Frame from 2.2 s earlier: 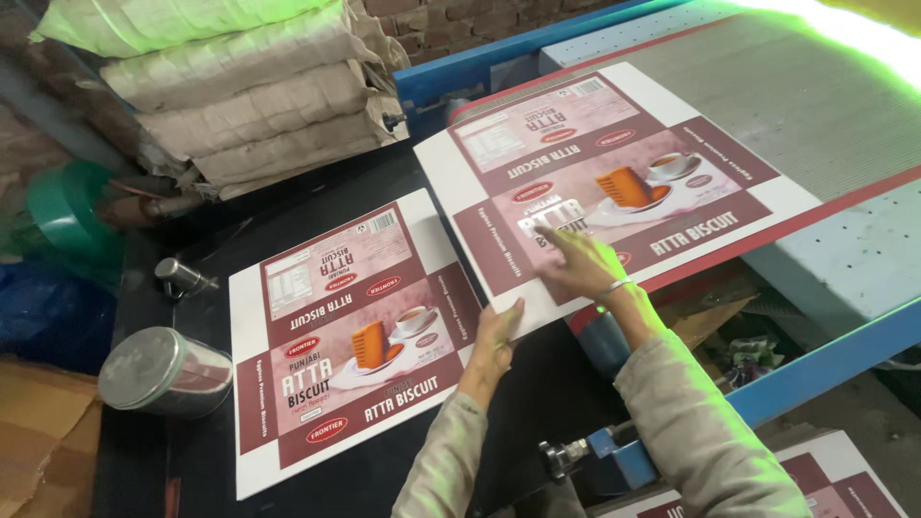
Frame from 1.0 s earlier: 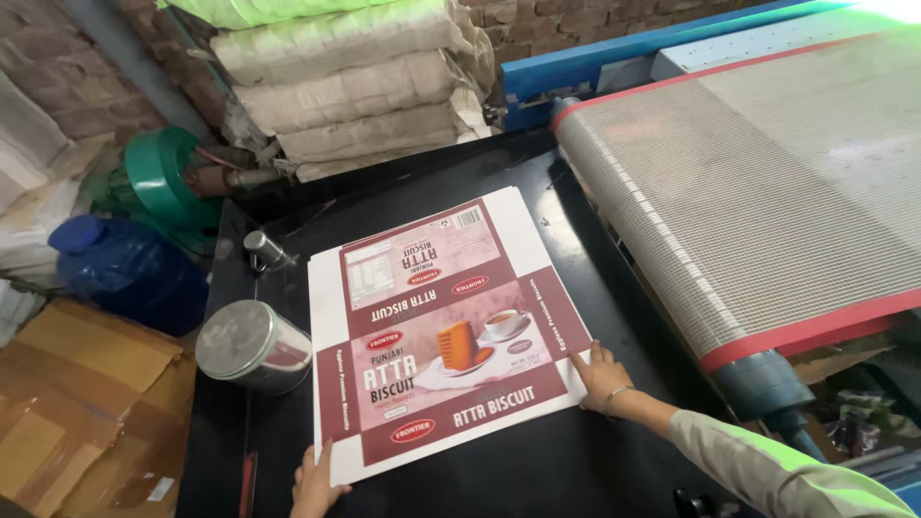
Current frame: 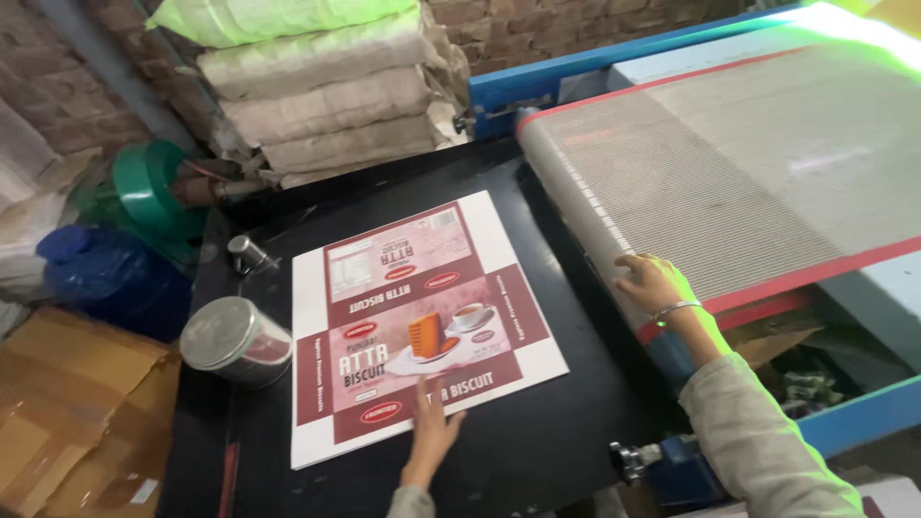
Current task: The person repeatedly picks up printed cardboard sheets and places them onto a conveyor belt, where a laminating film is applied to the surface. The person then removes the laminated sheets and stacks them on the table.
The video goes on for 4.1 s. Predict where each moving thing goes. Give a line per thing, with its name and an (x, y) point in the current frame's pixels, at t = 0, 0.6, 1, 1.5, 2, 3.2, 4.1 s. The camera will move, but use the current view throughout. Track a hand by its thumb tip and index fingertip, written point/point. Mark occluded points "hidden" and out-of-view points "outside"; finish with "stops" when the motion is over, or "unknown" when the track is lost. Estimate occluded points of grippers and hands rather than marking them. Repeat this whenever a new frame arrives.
left hand: (462, 414)/(438, 378) (448, 403)/(440, 403) (447, 405)/(438, 404) (446, 406)/(437, 403) (446, 407)/(437, 403) (444, 408)/(435, 405) (466, 402)/(442, 391)
right hand: (612, 283)/(613, 263) (629, 263)/(628, 252) (634, 258)/(633, 248) (636, 255)/(634, 248) (639, 251)/(636, 244) (653, 255)/(673, 223) (650, 258)/(664, 225)

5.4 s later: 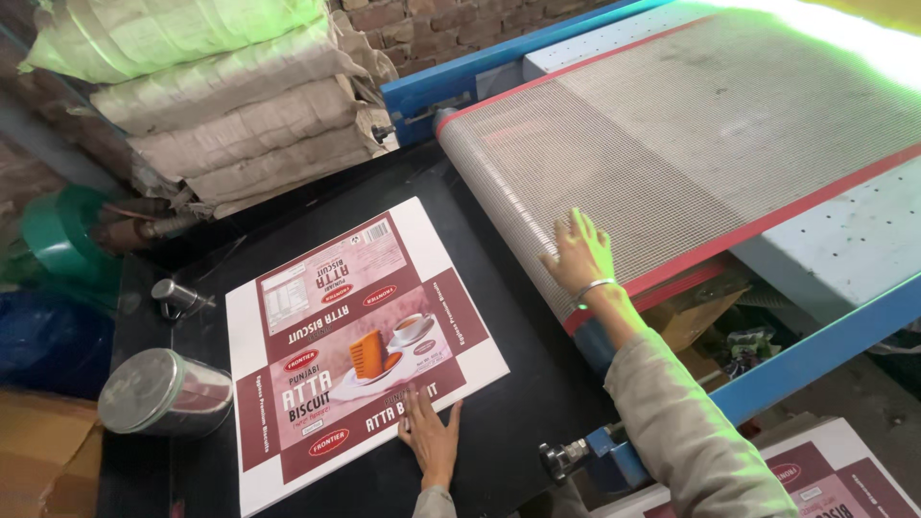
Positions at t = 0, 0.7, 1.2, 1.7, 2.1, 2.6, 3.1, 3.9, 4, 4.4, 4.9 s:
printed biscuit box sheet: hidden hidden hidden (853, 68) (853, 68) (853, 68) (853, 68) (718, 114) (700, 119) (628, 149) (483, 223)
left hand: (458, 402)/(421, 389) (458, 402)/(424, 391) (458, 402)/(425, 391) (456, 402)/(424, 391) (457, 402)/(424, 392) (450, 396)/(422, 391) (477, 338)/(458, 333) (476, 312)/(485, 318) (477, 303)/(487, 308) (483, 290)/(499, 299) (395, 323)/(388, 315)
right hand: (541, 259)/(559, 218) (524, 268)/(535, 223) (541, 254)/(550, 224) (544, 252)/(554, 219) (546, 251)/(553, 219) (548, 245)/(555, 213) (589, 226)/(598, 197) (580, 251)/(618, 198) (551, 269)/(578, 214) (583, 282)/(618, 225) (564, 298)/(550, 262)

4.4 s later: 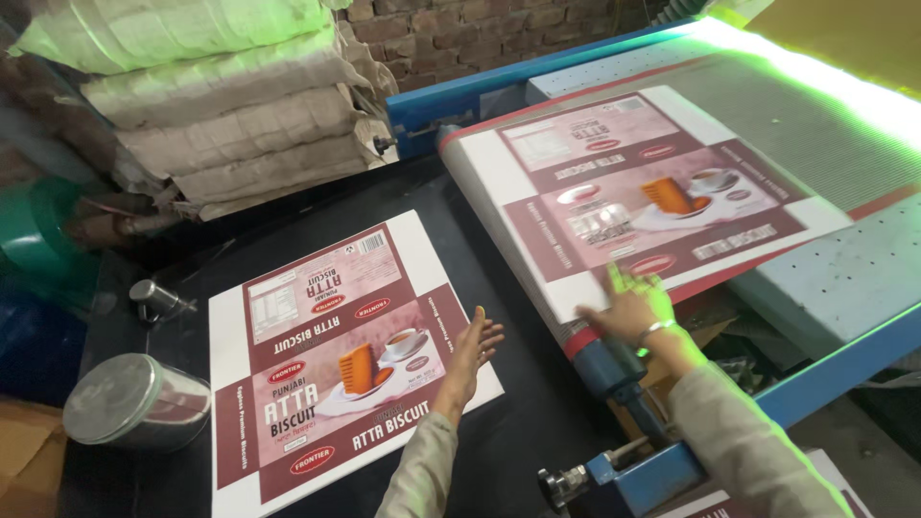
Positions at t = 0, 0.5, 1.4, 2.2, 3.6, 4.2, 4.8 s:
printed biscuit box sheet: (640, 187) (487, 250) (292, 353) (334, 360) stops
printed biscuit box sheet: hidden hidden hidden hidden (786, 137) (730, 148) (671, 177)
left hand: (475, 312)/(490, 322) (382, 340)/(374, 331) (238, 488)/(200, 477) (295, 491)/(255, 456) (430, 427)/(400, 412) (466, 370)/(439, 355) (478, 340)/(472, 334)
right hand: (577, 311)/(614, 256) (558, 326)/(545, 289) (482, 403)/(457, 356) (487, 335)/(478, 294) (570, 266)/(568, 246) (658, 245)/(695, 215) (600, 305)/(618, 256)

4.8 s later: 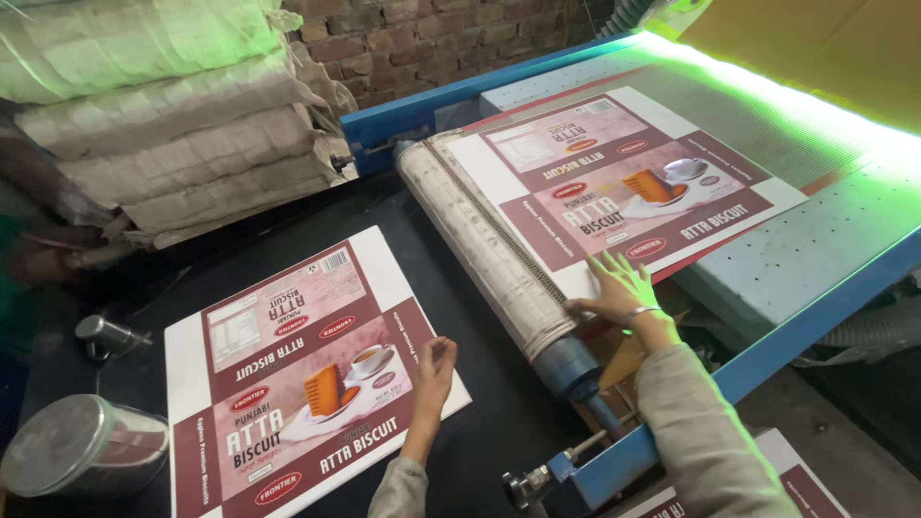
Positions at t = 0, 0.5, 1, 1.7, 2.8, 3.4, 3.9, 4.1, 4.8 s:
printed biscuit box sheet: (619, 176) (567, 202) (502, 230) (100, 399) (132, 382) (80, 354) (157, 321) (206, 327) (268, 376)
left hand: (449, 347)/(443, 342) (448, 332)/(458, 336) (425, 333)/(415, 312) outside outside outside outside (102, 510)/(66, 508) outside/(169, 514)
right hand: (565, 303)/(580, 255) (567, 275)/(574, 255) (558, 280)/(566, 253) (496, 333)/(489, 303) (514, 311)/(512, 292) (515, 331)/(503, 292) (480, 323)/(469, 278) (447, 338)/(438, 298) (432, 385)/(410, 347)

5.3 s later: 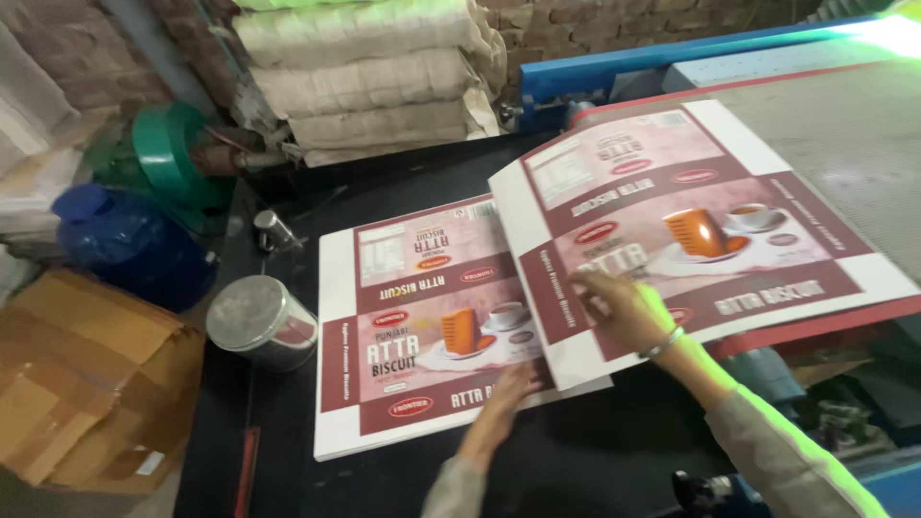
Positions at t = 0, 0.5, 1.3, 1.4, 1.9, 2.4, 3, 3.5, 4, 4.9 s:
printed biscuit box sheet: (669, 223) (509, 279) (445, 315) stops
printed biscuit box sheet: hidden hidden hidden hidden outside outside outside outside outside (612, 229)
left hand: (517, 375)/(526, 368) (375, 374)/(365, 363) (338, 466)/(326, 412) (335, 461)/(326, 412) (346, 463)/(331, 421) (478, 414)/(461, 382) (567, 418)/(536, 387) (562, 410)/(533, 386) (600, 337)/(577, 324) (410, 315)/(410, 306)
right hand: (583, 306)/(571, 283) (591, 402)/(556, 342) (588, 408)/(569, 345) (587, 406)/(567, 346) (588, 338)/(570, 287) (739, 284)/(761, 247) (713, 286)/(722, 246) (739, 277)/(750, 240) (852, 260)/(903, 245) (679, 323)/(664, 287)

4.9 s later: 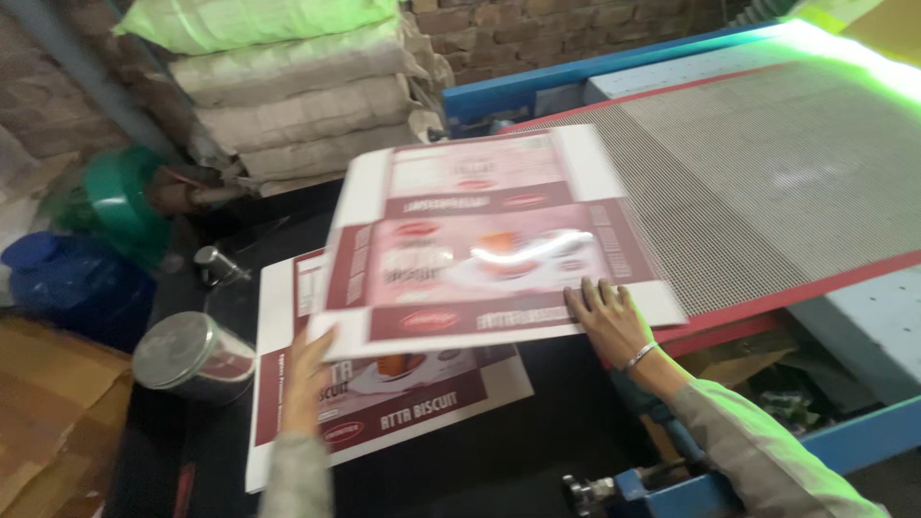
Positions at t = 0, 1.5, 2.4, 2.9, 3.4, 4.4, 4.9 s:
printed biscuit box sheet: (482, 237) (378, 332) (388, 334) (388, 334) (388, 334) (388, 334) hidden
printed biscuit box sheet: hidden (886, 130) (886, 130) (886, 130) (826, 167) (485, 262) (363, 336)
left hand: (331, 336)/(335, 326) (309, 480)/(273, 437) (491, 418)/(463, 393) (490, 423)/(464, 401) (486, 418)/(461, 400) (350, 365)/(347, 351) (279, 460)/(247, 437)
right hand: (585, 321)/(567, 288) (549, 297)/(544, 258) (703, 253)/(707, 230) (687, 264)/(692, 237) (733, 252)/(782, 226) (547, 350)/(527, 319) (487, 412)/(465, 388)

